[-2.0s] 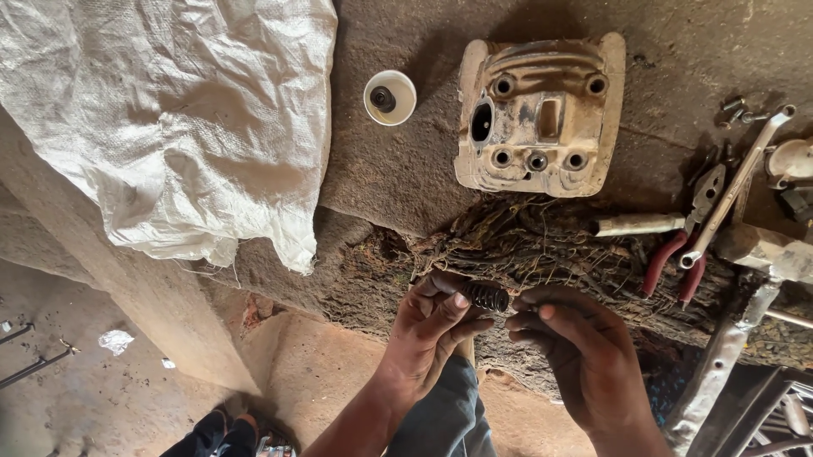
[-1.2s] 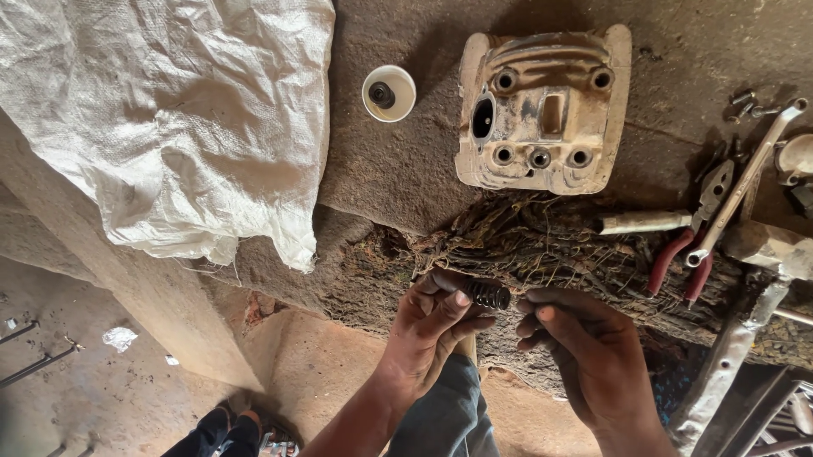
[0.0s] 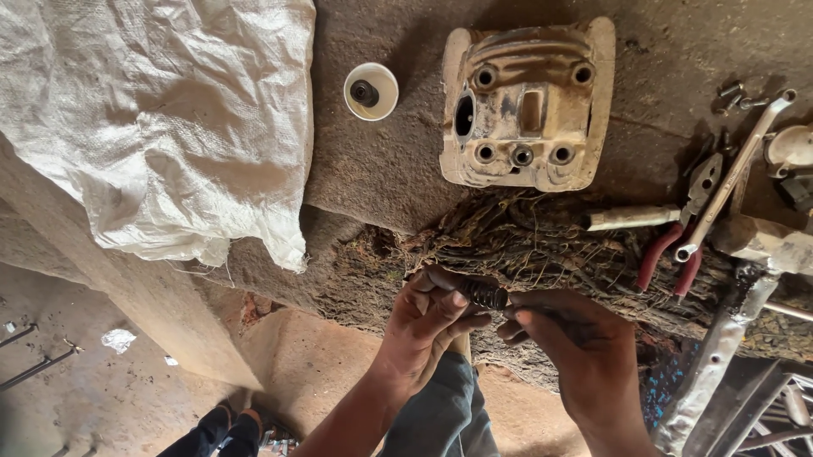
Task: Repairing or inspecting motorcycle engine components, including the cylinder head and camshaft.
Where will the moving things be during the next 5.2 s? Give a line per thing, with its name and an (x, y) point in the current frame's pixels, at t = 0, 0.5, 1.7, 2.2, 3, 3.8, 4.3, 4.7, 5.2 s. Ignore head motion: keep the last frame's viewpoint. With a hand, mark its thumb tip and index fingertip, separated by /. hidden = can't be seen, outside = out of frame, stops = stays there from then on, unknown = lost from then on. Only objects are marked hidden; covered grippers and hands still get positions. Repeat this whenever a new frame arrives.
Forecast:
black coil valve spring: (486, 296) (485, 292) (468, 294) (408, 254) (357, 114) (359, 101) (364, 105) (369, 108) (376, 114)
left hand: (459, 295)/(460, 292) (463, 296)/(461, 293) (441, 293)/(441, 287) (383, 242)/(394, 238) (349, 138)/(331, 103) (353, 139)/(332, 98) (344, 139)/(326, 94) (362, 166)/(332, 122) (520, 207)/(566, 104)
right hand: (528, 320)/(522, 300) (517, 313)/(516, 294) (495, 314)/(499, 287) (424, 269)/(415, 244) (364, 108)/(363, 94) (356, 120)/(364, 97) (354, 102)/(357, 87) (541, 217)/(544, 201) (532, 412)/(524, 400)

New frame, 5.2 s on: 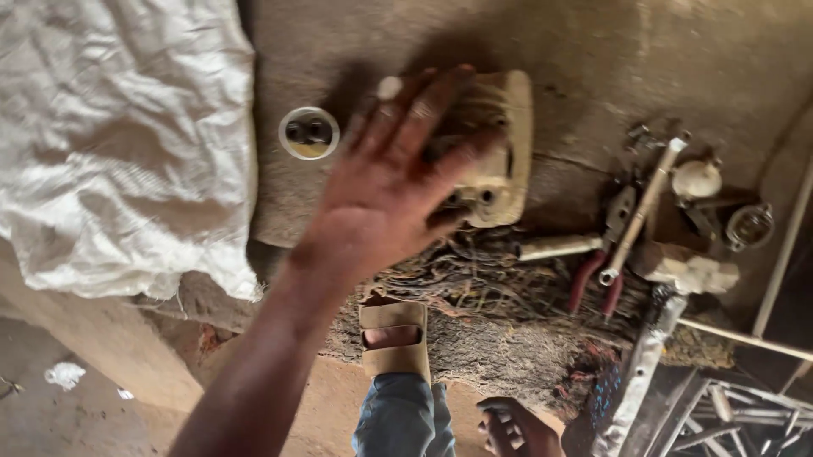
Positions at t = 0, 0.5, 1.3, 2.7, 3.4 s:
finned motorcycle cylinder head: (470, 150) (464, 148) (463, 340) (402, 227) (358, 222)
steel camshaft with bearings: hidden hidden hidden (492, 300) (477, 280)
left hand: (469, 220)/(504, 125) (463, 163)/(516, 146) (393, 328)/(415, 255) (343, 246)/(391, 241) (338, 232)/(388, 225)
right hand: (495, 413)/(488, 402) (479, 430)/(473, 424) (549, 364)/(553, 273) (448, 298)/(463, 246) (501, 307)/(494, 269)

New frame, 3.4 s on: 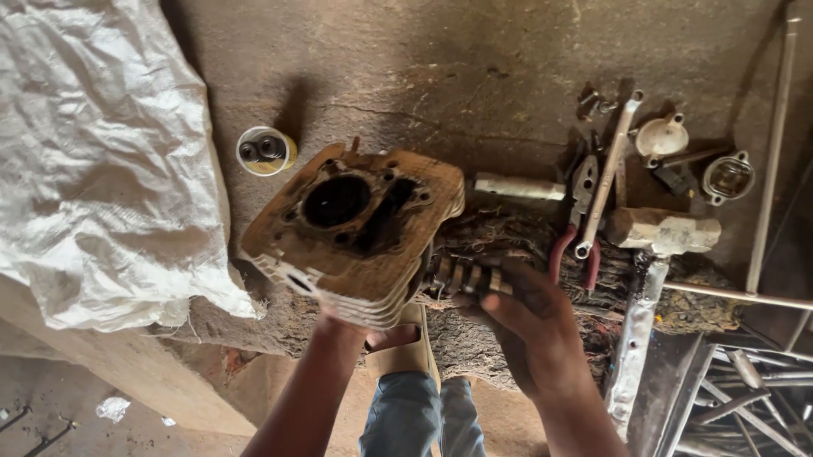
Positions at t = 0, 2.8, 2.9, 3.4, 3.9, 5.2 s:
finned motorcycle cylinder head: (353, 231) (472, 310) (471, 316) (470, 302) (471, 298) (465, 283)
steel camshaft with bearings: (466, 277) hidden outside (536, 165) (547, 157) (564, 175)
left hand: (332, 244)/(380, 231) (404, 313)/(426, 280) (406, 307)/(428, 276) (398, 281)/(445, 261) (400, 277)/(440, 260) (384, 253)/(414, 244)
right hand: (490, 301)/(483, 264) outside (734, 275)/(717, 261) (569, 168)/(535, 179) (557, 186)/(583, 144) (592, 207)/(590, 152)

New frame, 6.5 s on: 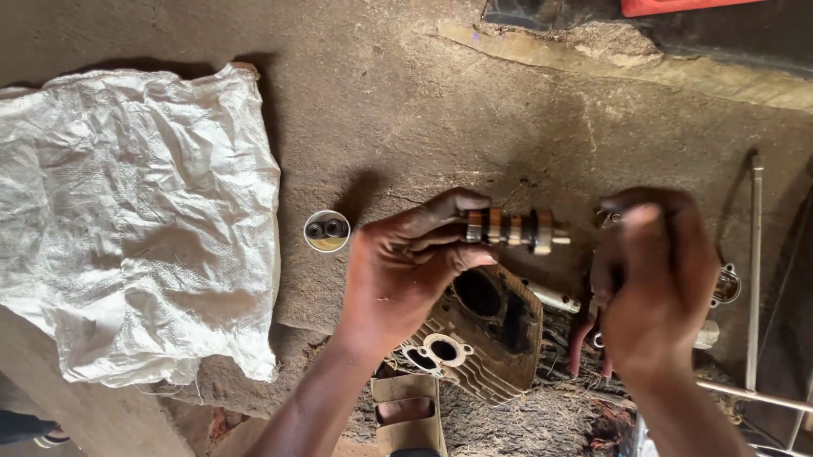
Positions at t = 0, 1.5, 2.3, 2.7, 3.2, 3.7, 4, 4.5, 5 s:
steel camshaft with bearings: (511, 230) (493, 241) (499, 250) (504, 255) (501, 255) (493, 262) (487, 259) (485, 256) (500, 266)
left hand: (486, 252)/(488, 214) (467, 253)/(468, 223) (472, 259)/(475, 228) (473, 266)/(478, 233) (464, 269)/(468, 229) (462, 275)/(466, 238) (459, 272)/(457, 240) (457, 270)/(454, 239) (499, 283)/(474, 232)
right hand: (557, 254)/(572, 221) (575, 244)/(555, 218) (546, 277)/(545, 248) (554, 264)/(548, 242) (552, 262)/(549, 239) (575, 261)/(542, 239) (555, 266)/(544, 227) (557, 271)/(538, 232) (543, 275)/(523, 253)

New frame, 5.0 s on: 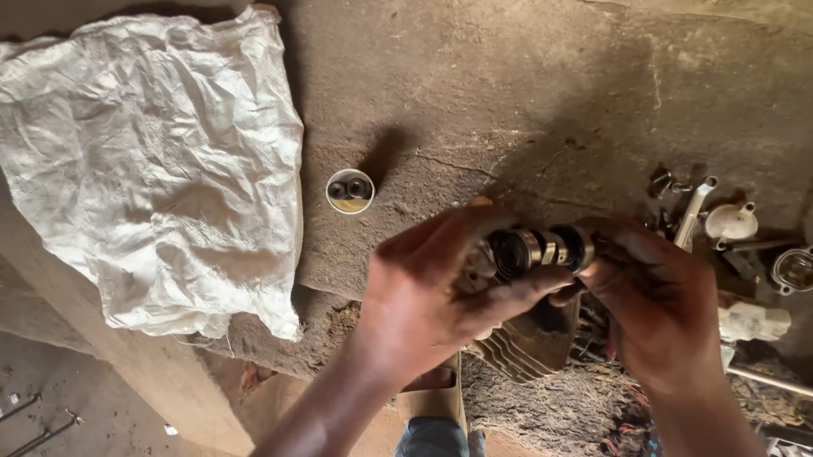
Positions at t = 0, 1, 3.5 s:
finned motorcycle cylinder head: (525, 330) (525, 330) (531, 293)
steel camshaft with bearings: (541, 250) (559, 239) hidden
left hand: (543, 270)/(515, 211) (507, 269)/(472, 162) (492, 266)/(493, 232)
right hand: (588, 262)/(565, 236) (606, 242)/(581, 224) (562, 438)/(560, 410)

